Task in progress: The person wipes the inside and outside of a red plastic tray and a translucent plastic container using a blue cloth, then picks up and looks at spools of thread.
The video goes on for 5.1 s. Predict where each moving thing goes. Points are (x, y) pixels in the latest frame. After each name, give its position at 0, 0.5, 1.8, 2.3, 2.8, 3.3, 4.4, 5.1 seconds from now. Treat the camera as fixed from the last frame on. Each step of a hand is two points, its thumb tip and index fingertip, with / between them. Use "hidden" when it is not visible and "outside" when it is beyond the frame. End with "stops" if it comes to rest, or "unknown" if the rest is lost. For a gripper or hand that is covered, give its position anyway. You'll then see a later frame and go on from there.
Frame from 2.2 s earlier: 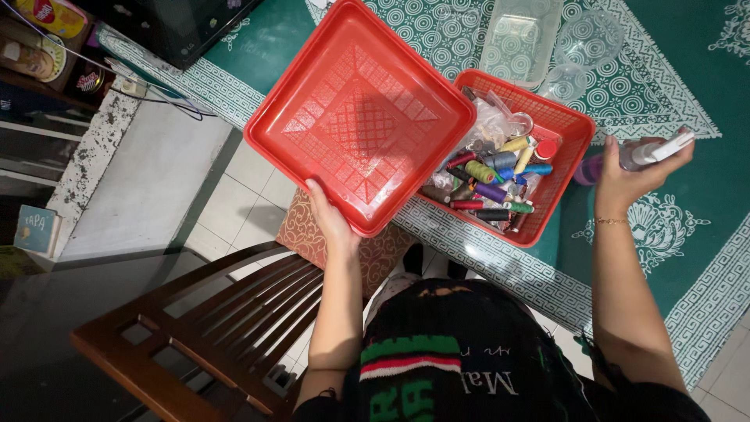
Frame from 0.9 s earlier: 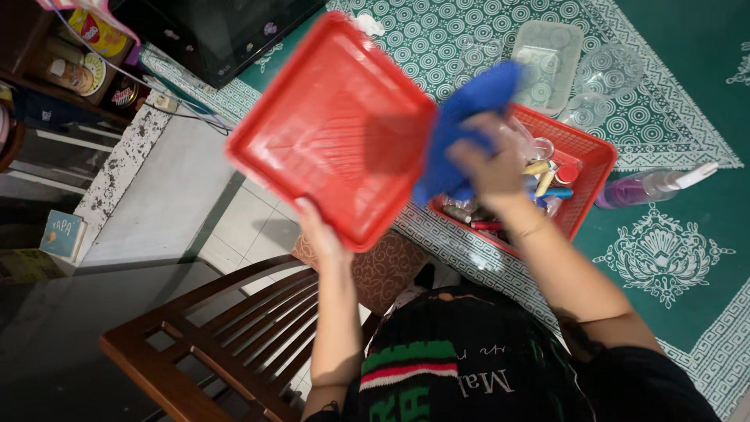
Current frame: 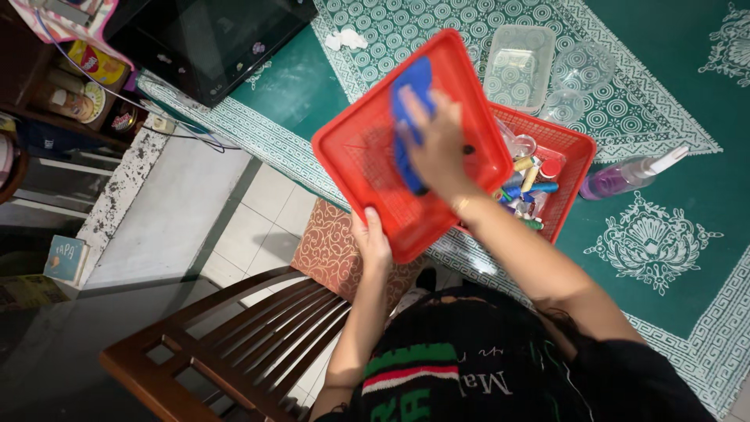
red plastic tray: (404, 147) (396, 129) (423, 141) (444, 153) (448, 161) (451, 129) (390, 122) (382, 133)
blue cloth: (411, 121) (370, 202) (443, 103) (464, 96) (494, 86) (414, 192) (438, 180) (451, 174)
left hand: (369, 208)/(364, 188) (344, 203)/(348, 186) (396, 209)/(391, 194) (402, 205)/(381, 178) (405, 212)/(379, 186) (401, 202)/(366, 172) (360, 201)/(323, 189) (359, 220)/(312, 198)
right hand: (399, 126)/(398, 91) (382, 216)/(350, 197) (442, 119)/(426, 86) (452, 142)/(455, 105) (485, 80)/(512, 50) (439, 213)/(401, 189) (450, 197)/(434, 186) (460, 195)/(446, 174)

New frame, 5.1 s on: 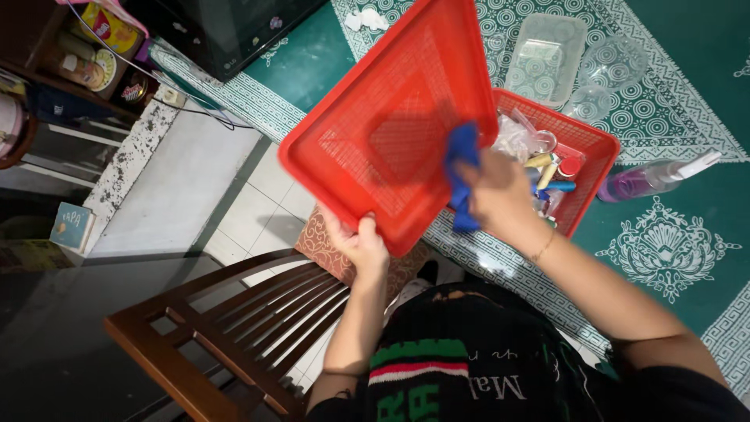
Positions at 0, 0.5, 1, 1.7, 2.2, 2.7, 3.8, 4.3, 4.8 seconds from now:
red plastic tray: (396, 127) (392, 124) (421, 168) (428, 143) (454, 114) (479, 137) (466, 156) (427, 121) (435, 167)
blue cloth: (464, 173) (450, 183) (522, 168) (473, 119) (407, 205) (416, 167) (435, 131) (511, 124) (490, 93)
left hand: (368, 214)/(321, 189) (351, 195)/(304, 153) (384, 225)/(364, 220) (424, 207)/(409, 183) (416, 213)/(410, 182) (449, 236)/(434, 211) (395, 183)/(423, 166) (354, 188)/(364, 160) (424, 224)/(407, 198)
right hand: (472, 195)/(459, 172) (480, 222)/(451, 193) (541, 189)/(502, 164) (482, 148)/(451, 111) (419, 214)/(407, 200) (436, 195)/(424, 176) (435, 179)/(416, 135) (496, 133)/(500, 114) (468, 100)/(477, 80)

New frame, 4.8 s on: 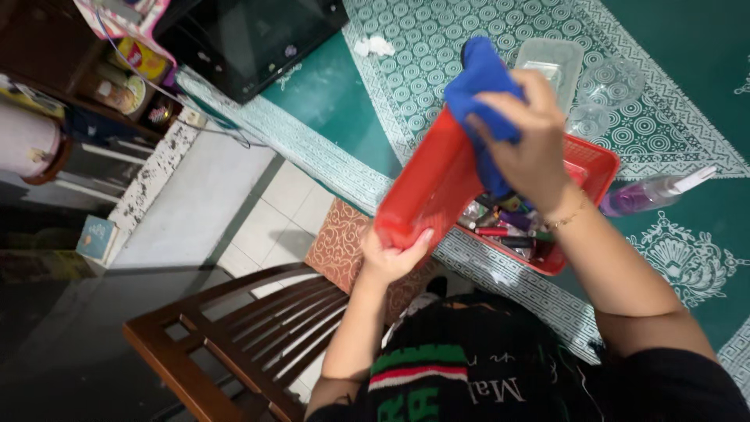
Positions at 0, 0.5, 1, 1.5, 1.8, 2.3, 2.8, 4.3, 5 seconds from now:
red plastic tray: (436, 178) (447, 184) (442, 201) (455, 190) (449, 188) (448, 142) (460, 148) (441, 156) (429, 126)
blue cloth: (485, 108) (455, 160) (509, 104) (546, 154) (494, 137) (533, 65) (455, 167) (482, 96) (425, 220)
left hand: (426, 233)/(409, 208) (432, 251)/(418, 235) (416, 265)/(400, 233) (380, 252)/(327, 187) (440, 219)/(409, 208) (432, 230)/(406, 214) (436, 230)/(407, 220) (420, 242)/(396, 212) (340, 203)/(337, 175)
right hand: (464, 114)/(472, 96) (464, 175)/(458, 153) (488, 106)/(501, 94) (502, 166)/(496, 137) (471, 150)/(488, 112) (493, 101)/(500, 86) (461, 153)/(470, 142) (474, 114)/(479, 103) (444, 202)/(432, 194)

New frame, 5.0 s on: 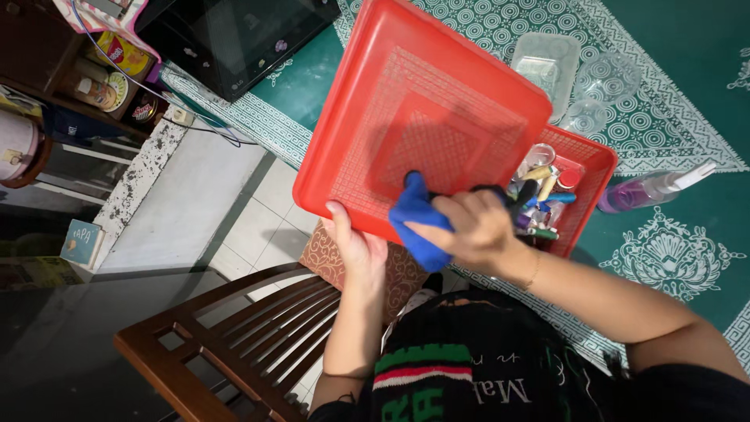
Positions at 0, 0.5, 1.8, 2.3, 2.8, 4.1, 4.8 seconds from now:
red plastic tray: (422, 127) (400, 120) (429, 131) (432, 123) (437, 118) (435, 138) (356, 134)
blue cloth: (420, 223) (502, 146) (397, 224) (385, 198) (396, 216) (457, 90) (580, 214)
left hand: (333, 206)/(329, 178) (317, 187)/(339, 161) (378, 222)/(383, 191) (392, 220)/(383, 187) (372, 209)/(380, 183) (387, 210)/(380, 188) (330, 171)/(329, 165)
right hand: (439, 204)/(425, 197) (496, 155)/(495, 147) (412, 230)/(379, 221) (405, 223)/(371, 194) (410, 245)/(383, 212) (466, 105)/(448, 59) (573, 204)/(576, 176)

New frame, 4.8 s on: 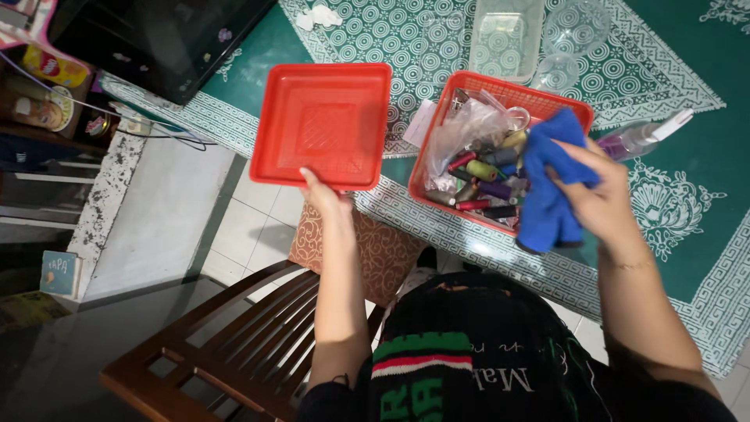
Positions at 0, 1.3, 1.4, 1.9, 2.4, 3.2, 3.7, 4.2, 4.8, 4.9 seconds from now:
red plastic tray: (322, 127) (338, 113) stops
blue cloth: (553, 182) (637, 226) stops
olive green thread spool: (482, 170) (482, 170) (482, 170) (503, 185) (576, 180) outside (622, 103) (536, 130) (459, 149) (459, 158)
left hand: (302, 169)/(302, 163) (407, 178)/(393, 159) (424, 185)/(414, 166) (410, 183)/(413, 158) (398, 194)/(399, 176) (460, 174)/(453, 136) (469, 180)/(471, 168) (444, 161)/(424, 113) (438, 168)/(438, 145) (433, 173)/(444, 154)
right hand: (547, 172)/(546, 142) (561, 212)/(569, 193) (524, 208)/(532, 191) (500, 199)/(509, 181) (598, 177)/(583, 168) outside (702, 16)/outside (544, 125)/(548, 106) (515, 176)/(495, 190) (514, 182)/(500, 199)

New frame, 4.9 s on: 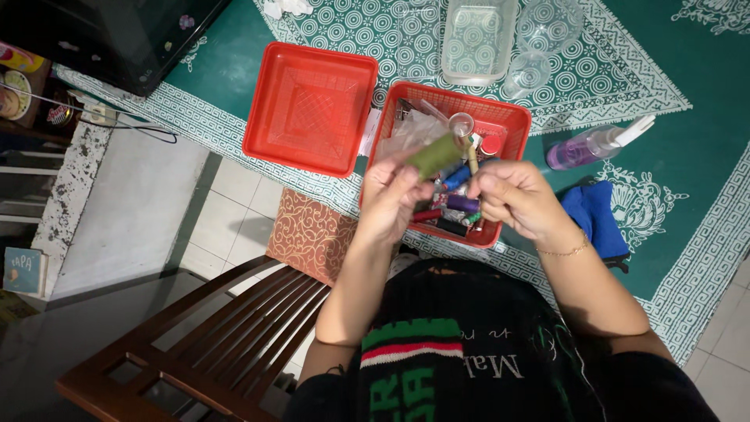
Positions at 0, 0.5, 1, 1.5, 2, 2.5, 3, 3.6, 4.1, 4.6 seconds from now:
spray bottle with purple liquid: (593, 145) (593, 145) (593, 145) (605, 141) (605, 199) (612, 237) (672, 192) (689, 162) stops
blue cloth: (595, 220) (595, 220) (595, 220) (595, 220) (595, 220) (595, 220) (595, 220) (595, 220) (680, 202) (495, 135)
olive green thread spool: (434, 156) (442, 177) (435, 185) (435, 185) (435, 185) (435, 185) (435, 185) (435, 185) (435, 185) hidden
translucent plastic container: (478, 38) (478, 38) (478, 38) (464, 2) (601, 89) (662, 109) (604, 101) (572, 104) (632, 107) (578, 90)
left hand: (411, 171)/(422, 151) (437, 189)/(431, 171) (449, 74)/(420, 54) (423, 33)/(415, 39) (513, 144)/(495, 106) (543, 157)/(517, 113) (515, 151)/(490, 108) (483, 155)/(472, 118) (507, 164)/(479, 101) (458, 173)/(440, 106)
right hand: (490, 180)/(477, 197) (487, 161)/(488, 144) (582, 177)/(665, 162) (564, 145)/(637, 126) (550, 207)/(577, 149) (557, 230)/(587, 182) (644, 180)/(714, 147) (647, 178)/(746, 185) (638, 214)/(660, 194) (469, 181)/(460, 156)

